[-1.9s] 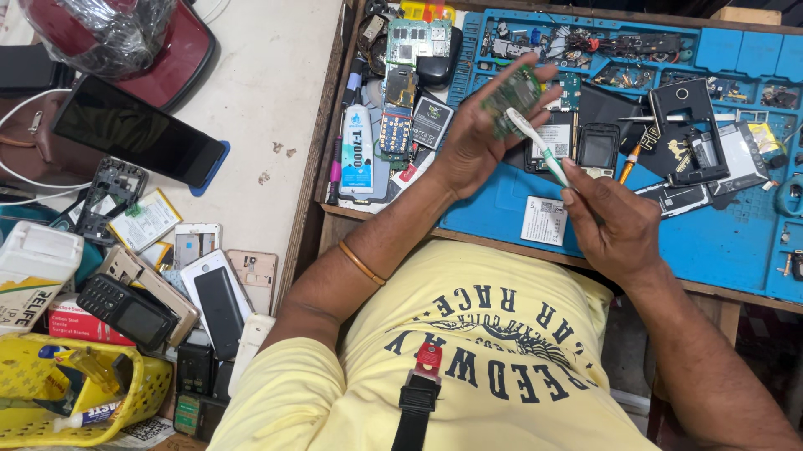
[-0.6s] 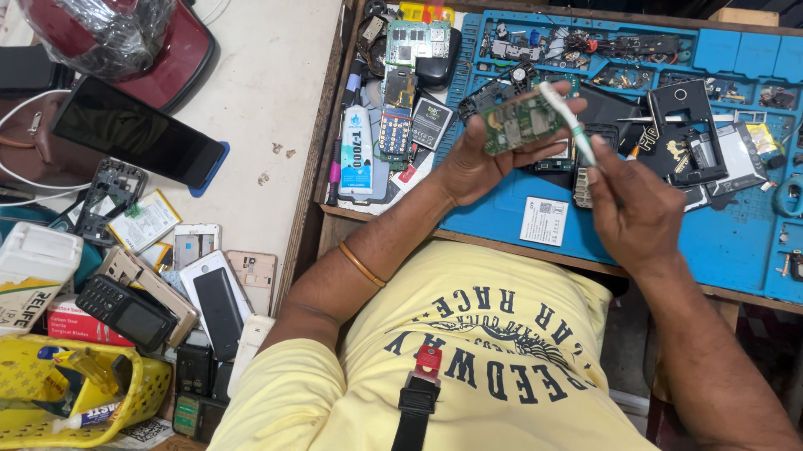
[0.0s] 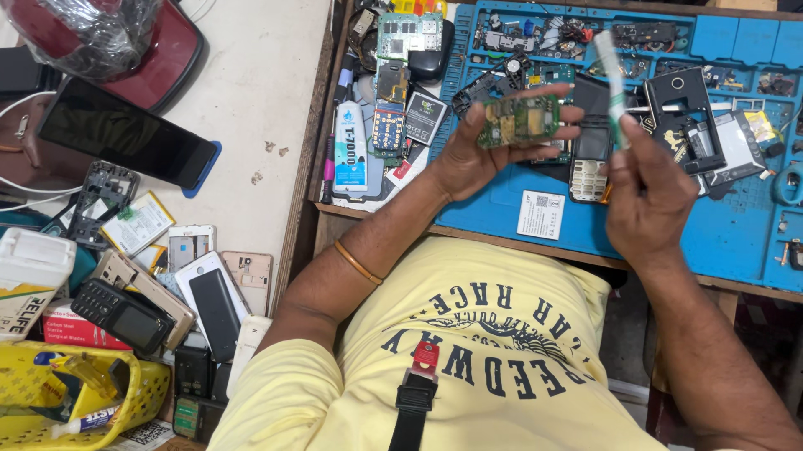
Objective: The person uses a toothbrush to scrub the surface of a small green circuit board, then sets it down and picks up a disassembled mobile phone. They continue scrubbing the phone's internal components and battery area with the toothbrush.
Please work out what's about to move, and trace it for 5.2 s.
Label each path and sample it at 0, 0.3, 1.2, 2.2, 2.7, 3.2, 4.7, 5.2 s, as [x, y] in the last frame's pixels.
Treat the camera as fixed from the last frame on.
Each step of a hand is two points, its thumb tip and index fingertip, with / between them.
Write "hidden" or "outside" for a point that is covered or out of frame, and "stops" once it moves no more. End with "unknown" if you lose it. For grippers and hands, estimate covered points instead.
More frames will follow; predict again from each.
green and white toothbrush: [617, 106] [583, 128] [610, 121] [617, 118] [629, 107] [611, 114] [605, 121] [603, 124]
green phone circuit board with screen and keypad: [521, 120] [554, 145] [582, 145] [573, 147] [515, 64] [523, 66] [515, 81] [514, 81]
left hand: [474, 125]/[559, 89] [572, 208]/[566, 92] [570, 218]/[569, 97] [568, 193]/[575, 108] [518, 97]/[538, 85] [518, 97]/[534, 89] [516, 98]/[528, 92] [514, 99]/[526, 96]
right hand: [615, 154]/[622, 122] [560, 185]/[568, 164] [585, 174]/[592, 165] [588, 170]/[593, 158] [605, 159]/[598, 145] [611, 159]/[598, 142] [605, 163]/[621, 121] [605, 165]/[618, 123]

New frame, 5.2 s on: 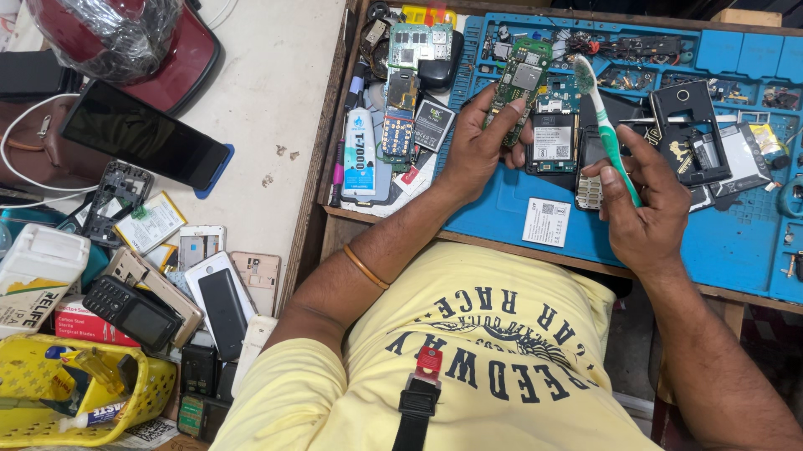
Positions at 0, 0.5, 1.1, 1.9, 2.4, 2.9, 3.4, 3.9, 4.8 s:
green and white toothbrush: [606, 130] [599, 136] [597, 135] [560, 152] [548, 161] [539, 164] [576, 139] [575, 140] [592, 130]
green phone circuit board with screen and keypad: [518, 88] [524, 95] [542, 104] [537, 105] [553, 113] [540, 102] [544, 108] stops
left hand: [518, 105]/[529, 102] [523, 109]/[535, 103] [543, 135]/[543, 73] [525, 108]/[540, 79] [521, 112]/[554, 92] [509, 108]/[534, 72] [521, 109]/[546, 85] [524, 110]/[547, 89] [528, 111]/[552, 90]
right hand: [607, 171]/[621, 130] [600, 174]/[609, 137] [611, 163]/[614, 141] [576, 184]/[578, 156] [564, 193]/[563, 163] [559, 196]/[556, 167] [589, 173]/[591, 143] [590, 172]/[592, 142] [601, 163]/[606, 138]

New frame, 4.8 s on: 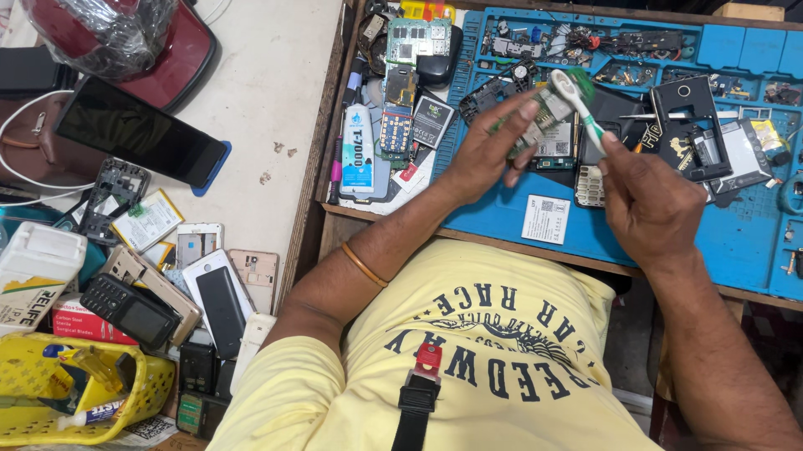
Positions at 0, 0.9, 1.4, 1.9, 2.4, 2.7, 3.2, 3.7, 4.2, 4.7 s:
green and white toothbrush: [593, 129] [597, 127] [614, 116] [606, 121] [591, 129] [561, 146] [554, 158] [550, 162] [546, 157] [580, 133]
green phone circuit board with screen and keypad: [548, 110] [558, 122] [552, 116] [540, 111] [553, 115] [540, 99] [531, 96] [538, 103] [542, 111] [546, 109]
left hand: [529, 110]/[554, 89] [540, 122]/[565, 102] [531, 113]/[555, 97] [526, 105]/[550, 86] [529, 109]/[559, 95] [511, 87]/[548, 81] [526, 105]/[528, 56] [525, 111]/[541, 63] [542, 131]/[551, 74] [542, 119]/[555, 69]
right hand: [602, 162]/[608, 137] [608, 158]/[608, 136] [625, 158]/[630, 127] [615, 158]/[622, 133] [602, 165]/[607, 139] [577, 181]/[577, 154] [574, 191]/[571, 165] [567, 193]/[565, 163] [564, 192]/[562, 163] [596, 166]/[595, 140]

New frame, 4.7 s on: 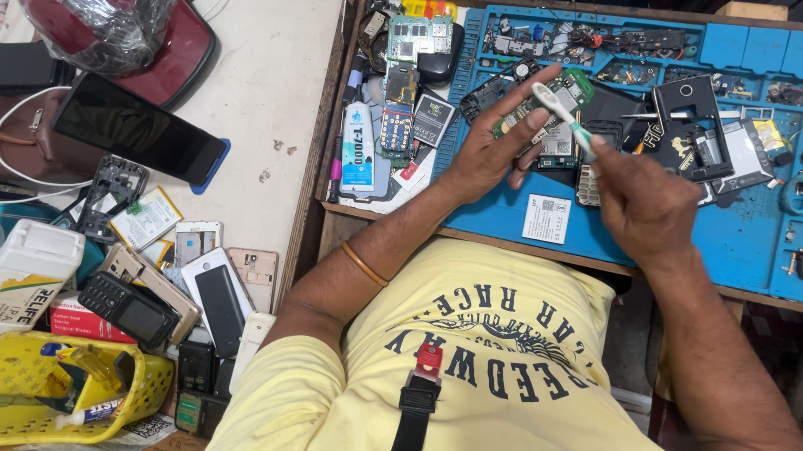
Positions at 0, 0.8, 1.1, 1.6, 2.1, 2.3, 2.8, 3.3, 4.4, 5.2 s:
green and white toothbrush: [580, 133] [610, 111] [611, 114] [604, 120] [596, 128] [578, 132] stops
green phone circuit board with screen and keypad: [546, 109] [575, 161] [577, 179] [557, 136] [524, 99] [519, 99] [522, 107] [513, 99] [549, 134] [532, 114]
left hand: [542, 119]/[555, 68] [562, 164]/[573, 174] [562, 162]/[590, 167] [552, 168]/[573, 116] [542, 127]/[528, 72] [539, 124]/[523, 73] [540, 131]/[525, 83] [539, 121]/[523, 82] [561, 162]/[553, 105] [552, 138]/[541, 91]
right hand: [596, 166]/[595, 140] [619, 158]/[610, 167] [627, 158]/[616, 166] [595, 165]/[582, 182] [602, 156]/[608, 130] [594, 167]/[596, 147] [588, 170]/[588, 151] [591, 174]/[585, 150] [590, 161]/[594, 145] [589, 171]/[592, 150]

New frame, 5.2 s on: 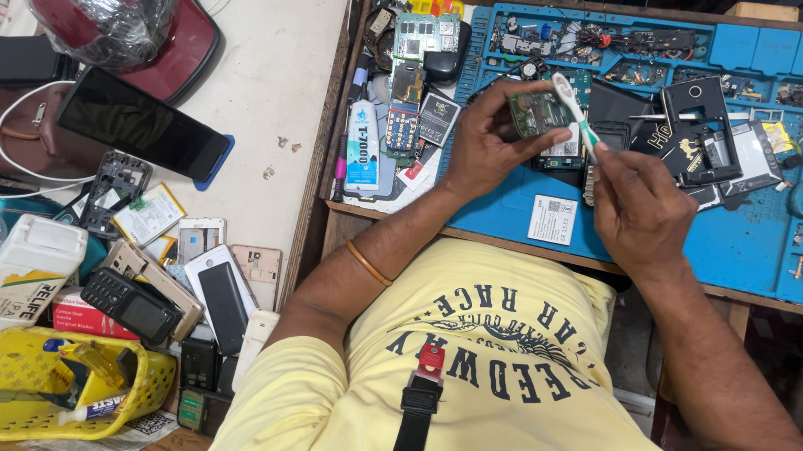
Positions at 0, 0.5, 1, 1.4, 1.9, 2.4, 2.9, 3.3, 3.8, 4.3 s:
green and white toothbrush: [587, 130] [598, 128] [649, 111] [634, 116] [625, 123] [632, 121] [616, 127] [598, 135] [594, 134] [587, 137]
green phone circuit board with screen and keypad: [540, 114] [541, 105] [573, 167] [573, 179] [569, 171] [582, 183] [584, 177] [584, 180] stops
left hand: [560, 139]/[549, 91] [556, 132]/[559, 92] [560, 151]/[584, 165] [569, 150]/[583, 189] [579, 173]/[589, 161] [571, 168]/[588, 168] [569, 168]/[579, 167] [569, 170]/[572, 171] [569, 177]/[568, 176] [567, 172]/[565, 172]
right hand: [597, 172]/[600, 151] [608, 160]/[609, 142] [628, 165]/[624, 148] [626, 169]/[615, 170] [610, 174]/[607, 159] [618, 171]/[616, 170] [597, 177]/[601, 183] [593, 191]/[596, 192] [592, 188]/[598, 199] [588, 194]/[595, 199]

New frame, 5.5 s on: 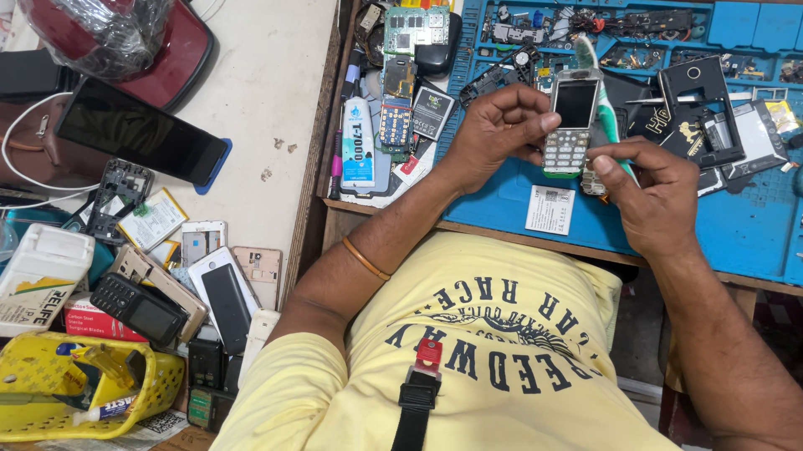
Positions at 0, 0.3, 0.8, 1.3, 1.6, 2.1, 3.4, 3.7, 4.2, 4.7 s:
green and white toothbrush: [605, 110] [610, 113] [592, 121] [583, 119] [583, 121] [583, 119] [609, 121] [612, 120] [684, 106] [665, 113]
green phone circuit board with screen and keypad: [571, 124] [583, 166] [581, 174] [579, 170] [579, 169] [580, 178] [531, 92] [523, 91] [514, 98] [515, 98]
left hand: [548, 122]/[551, 115] [563, 163]/[567, 151] [563, 169]/[579, 128] [563, 169]/[579, 123] [564, 168]/[585, 106] [564, 194]/[596, 120] [532, 99]/[525, 54] [519, 99]/[511, 62] [514, 104]/[500, 60] [518, 107]/[514, 78]
right hand: [598, 163]/[594, 160] [601, 168]/[608, 175] [592, 177]/[603, 183] [596, 175]/[599, 181] [594, 178]/[599, 179] [593, 179]/[599, 186] [623, 154]/[631, 121] [622, 157]/[631, 119] [661, 147]/[668, 134] [612, 178]/[647, 144]

